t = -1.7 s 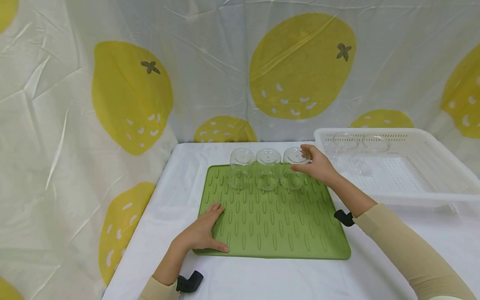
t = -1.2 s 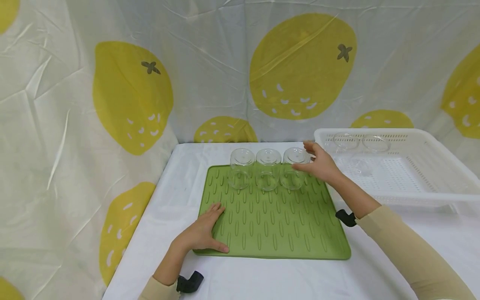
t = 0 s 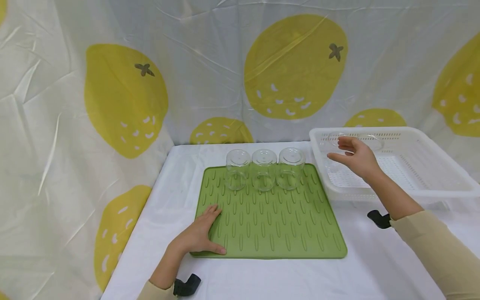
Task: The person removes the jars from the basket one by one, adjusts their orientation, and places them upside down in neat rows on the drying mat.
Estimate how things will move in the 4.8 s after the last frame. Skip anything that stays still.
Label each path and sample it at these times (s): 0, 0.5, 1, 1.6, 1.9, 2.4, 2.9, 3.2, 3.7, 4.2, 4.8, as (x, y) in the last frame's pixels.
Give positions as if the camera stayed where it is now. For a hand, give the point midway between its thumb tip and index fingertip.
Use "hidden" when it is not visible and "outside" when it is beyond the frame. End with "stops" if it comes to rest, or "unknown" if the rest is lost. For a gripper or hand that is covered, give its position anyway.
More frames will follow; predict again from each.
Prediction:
clear glass jar: (336, 152) (336, 152) (336, 152) (336, 152) (336, 152) (335, 153) (336, 153) (338, 154) (341, 152) (346, 152) (350, 153)
right hand: (340, 146) (352, 141) (352, 139) (349, 140) (349, 140) (348, 141) (349, 142) (351, 141) (356, 139) (362, 140) (366, 142)

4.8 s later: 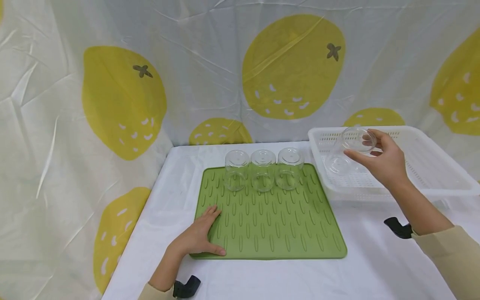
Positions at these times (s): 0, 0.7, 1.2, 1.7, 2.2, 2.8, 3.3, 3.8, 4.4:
clear glass jar: (348, 152) (341, 155) (333, 161) (322, 167) (307, 176) (290, 189) (282, 195) (276, 204) (275, 206)
right hand: (364, 141) (355, 145) (346, 151) (334, 158) (319, 166) (299, 179) (290, 186) (284, 194) (282, 198)

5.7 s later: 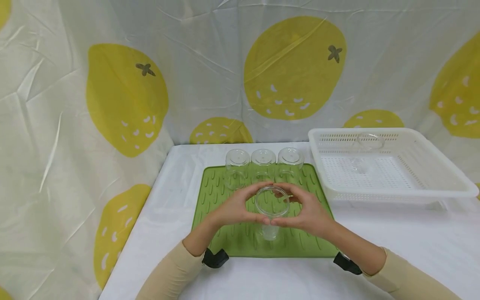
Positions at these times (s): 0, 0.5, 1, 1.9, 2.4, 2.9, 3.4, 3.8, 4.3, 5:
clear glass jar: (271, 212) (271, 210) (272, 205) (274, 203) (272, 202) (277, 202) (278, 200) (281, 200) stops
left hand: (277, 201) (280, 200) (279, 195) (279, 193) (268, 195) (262, 199) (267, 206) (272, 211) (279, 216) (285, 219)
right hand: (278, 203) (279, 201) (279, 210) (281, 218) (290, 216) (300, 206) (307, 195) (307, 191) (300, 188) (291, 191)

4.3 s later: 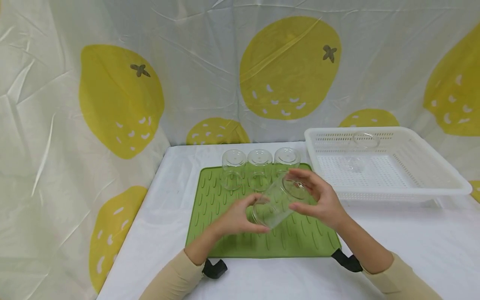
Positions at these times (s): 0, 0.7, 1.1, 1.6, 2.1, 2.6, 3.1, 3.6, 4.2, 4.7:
clear glass jar: (281, 201) (280, 203) (278, 205) (276, 207) (269, 204) (264, 199) stops
left hand: (276, 216) (281, 219) (283, 219) (279, 222) (242, 213) (224, 226) unknown
right hand: (296, 188) (287, 191) (285, 192) (282, 193) (274, 191) (268, 186) (267, 184) (265, 185) (265, 187) (271, 186)

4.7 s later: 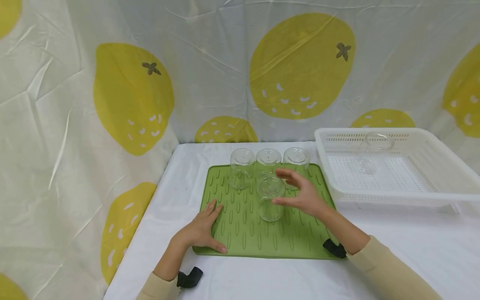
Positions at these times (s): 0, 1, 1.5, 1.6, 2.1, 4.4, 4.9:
right hand: (280, 186) (346, 155) (370, 143) (377, 139) (393, 124) unknown

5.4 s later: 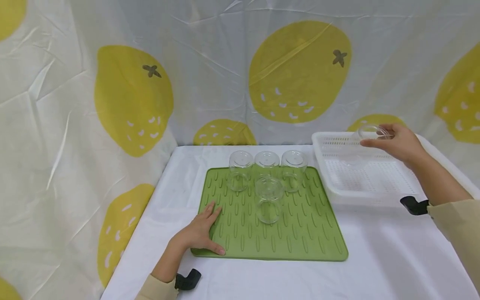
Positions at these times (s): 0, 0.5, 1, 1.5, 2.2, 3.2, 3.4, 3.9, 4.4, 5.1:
clear glass jar: (363, 148) (357, 149) (349, 154) (339, 164) (324, 175) (313, 193) (311, 196) (310, 201) (307, 205) (311, 208)
right hand: (380, 133) (375, 134) (365, 139) (352, 151) (336, 164) (320, 181) (319, 185) (315, 190) (313, 193) (317, 195)

